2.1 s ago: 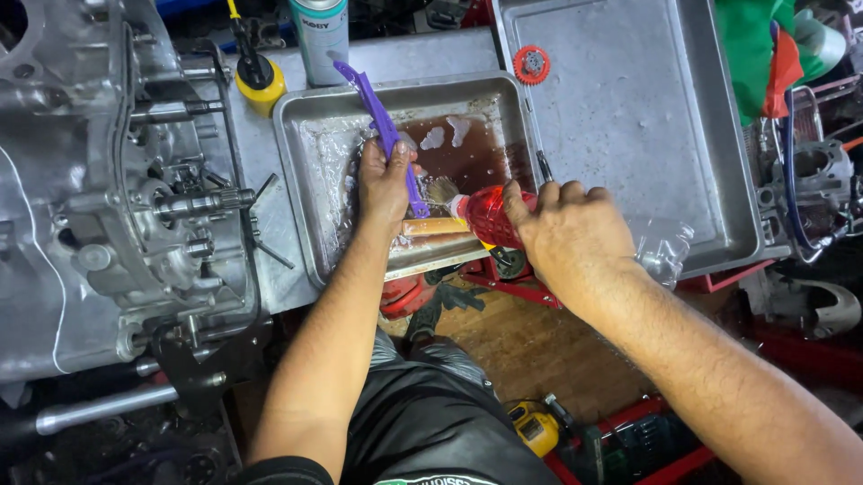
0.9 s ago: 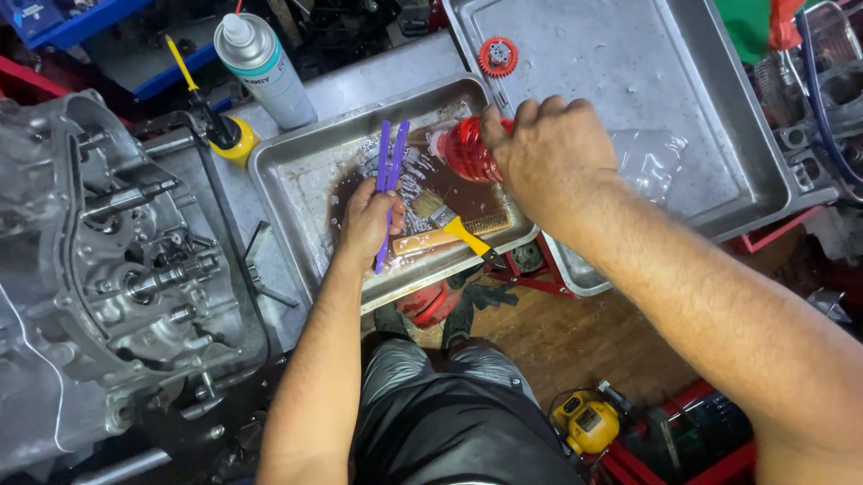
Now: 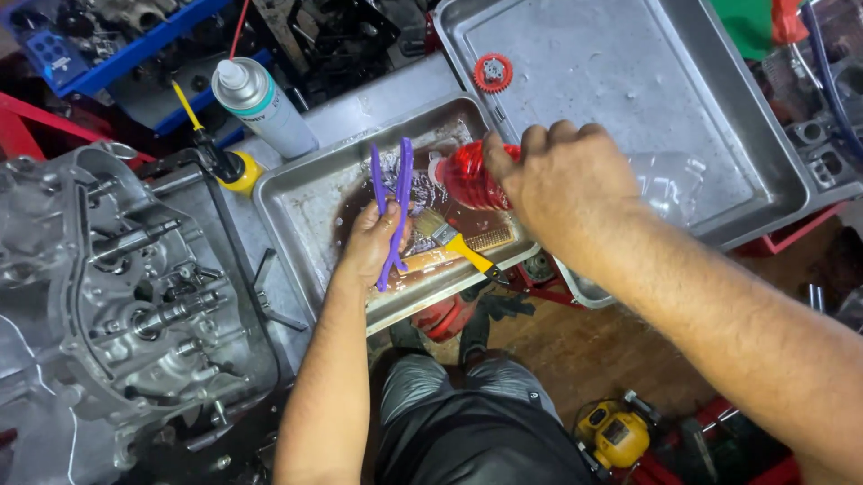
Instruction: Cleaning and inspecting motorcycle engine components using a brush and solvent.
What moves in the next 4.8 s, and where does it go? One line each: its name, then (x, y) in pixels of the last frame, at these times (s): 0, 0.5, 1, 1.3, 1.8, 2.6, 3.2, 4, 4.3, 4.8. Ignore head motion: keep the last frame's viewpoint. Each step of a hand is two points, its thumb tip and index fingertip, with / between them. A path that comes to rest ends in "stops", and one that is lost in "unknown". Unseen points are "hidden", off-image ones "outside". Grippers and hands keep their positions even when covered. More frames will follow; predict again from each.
purple plastic chain guides: (394, 209) (394, 209) (390, 205) (400, 211) (396, 206) (367, 193) (372, 199) (340, 221) stops
clear plastic bottle of red solvent: (560, 182) (564, 208) (565, 220) (556, 210) (549, 210) (555, 254) (523, 186) (407, 30) (410, 49) (375, 63)
left hand: (394, 203)/(402, 211) (392, 201)/(409, 207) (392, 198)/(403, 198) (404, 203)/(400, 187) (399, 200)/(397, 191) (371, 184)/(361, 176) (374, 184)/(376, 180) (331, 223)/(344, 211) (339, 217)/(356, 204) (339, 208)/(327, 200)
right hand: (537, 185)/(509, 155) (543, 210)/(512, 172) (547, 225)/(515, 184) (538, 217)/(510, 181) (534, 220)/(506, 185) (533, 261)/(508, 230) (499, 202)/(522, 135) (381, 63)/outside (383, 84)/(420, 7) (627, 216)/(702, 188)

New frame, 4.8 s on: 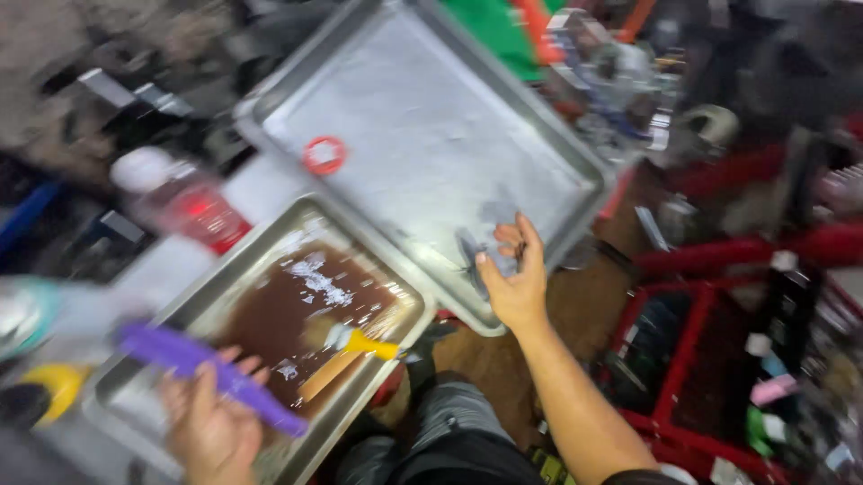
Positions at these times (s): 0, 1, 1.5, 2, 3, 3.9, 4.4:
purple plastic chain guides: (216, 376) hidden hidden (342, 313) (685, 194) (704, 222) (700, 236)
air blow gun with green trigger: hidden (625, 111) outside outside (797, 312) (800, 281) (800, 268)
blue air hose: hidden (491, 108) (645, 92) (713, 117) outside (862, 192) (855, 192)
left hand: (205, 369)/(187, 367) (332, 226)/(338, 208) unknown
right hand: (478, 258)/(520, 217) (618, 119)/(625, 120) outside unknown

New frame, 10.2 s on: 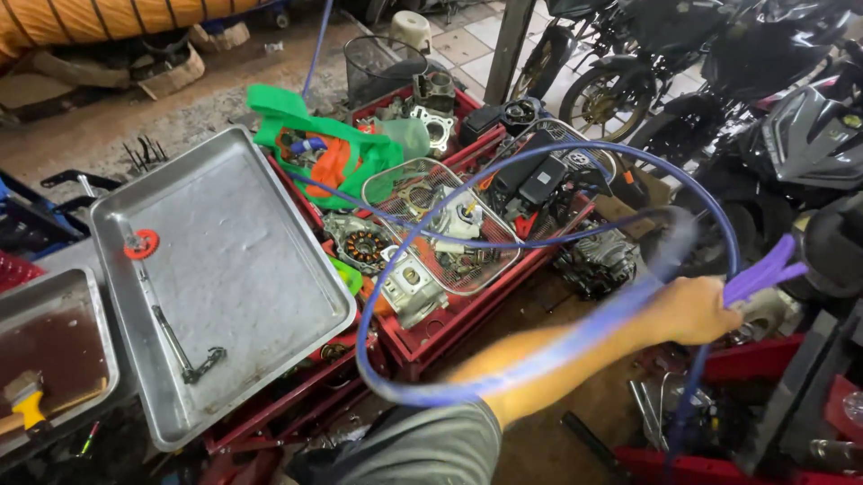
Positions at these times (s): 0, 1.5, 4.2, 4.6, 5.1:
purple plastic chain guides: (748, 280) (623, 408) (117, 76) (326, 138) (364, 118)
blue air hose: (580, 148) (404, 268) hidden (504, 105) (575, 192)
left hand: (734, 321)/(720, 315) (691, 378)/(736, 382) (156, 84)/(132, 50) (334, 155)/(314, 160) (375, 136)/(363, 132)

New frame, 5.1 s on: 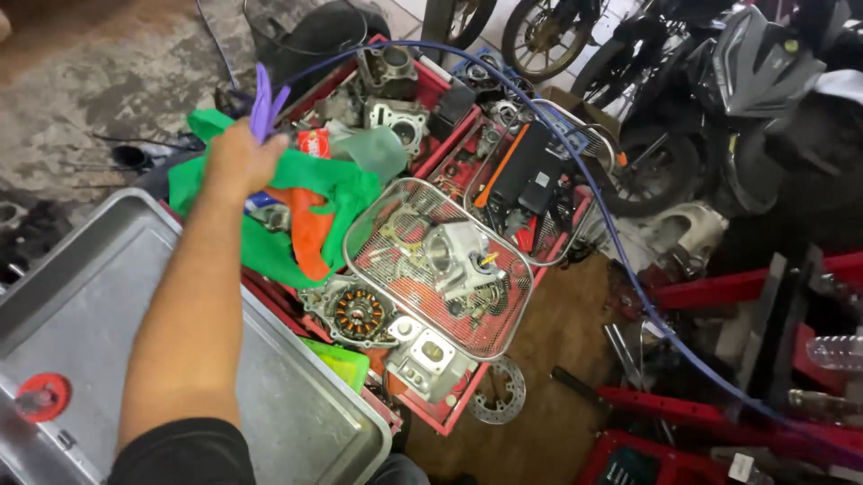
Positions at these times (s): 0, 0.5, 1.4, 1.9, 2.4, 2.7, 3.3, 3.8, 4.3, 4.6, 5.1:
purple plastic chain guides: (262, 119) (657, 340) (711, 376) (720, 412) (712, 403) (737, 411) (725, 405) (669, 398) (613, 405) outside outside
blue air hose: (580, 168) (623, 294) (716, 334) (701, 335) (721, 345) (729, 349) (729, 348) (674, 355) (630, 324) (589, 261) (615, 265)
left hand: (288, 144)/(267, 138) (682, 322)/(675, 319) (732, 370)/(725, 364) (738, 422)/(732, 413) (710, 419)/(706, 414) (734, 424)/(735, 415) (751, 405)/(741, 397) (684, 377)/(679, 369) (632, 399)/(622, 383) (384, 470)/(369, 443) (180, 480)/(162, 476)

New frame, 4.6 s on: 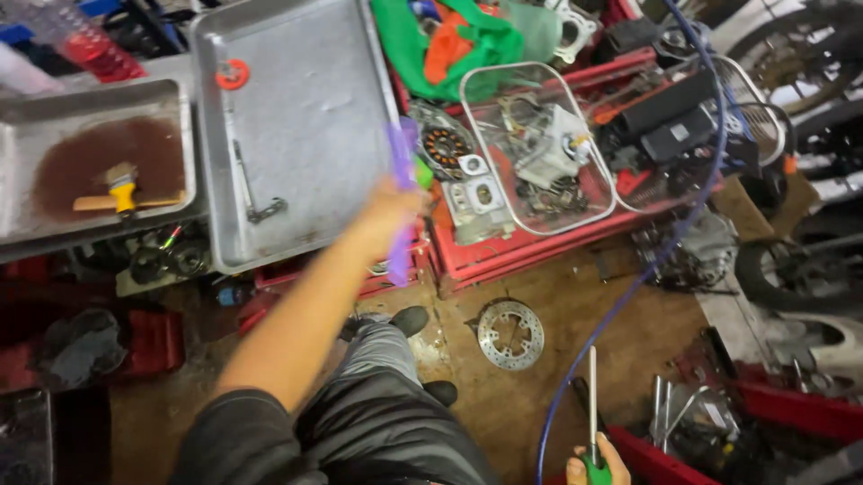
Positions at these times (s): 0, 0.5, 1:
purple plastic chain guides: (403, 202) (272, 145) (247, 157)
air blow gun with green trigger: (596, 461) (566, 446) (595, 259)
blue air hose: (681, 229) (707, 230) (665, 137)
left hand: (418, 202)/(420, 183) (283, 142)/(275, 133) (241, 199)/(228, 163)
right hand: (573, 461)/(599, 436) (537, 448)/(566, 431) (570, 263)/(601, 245)

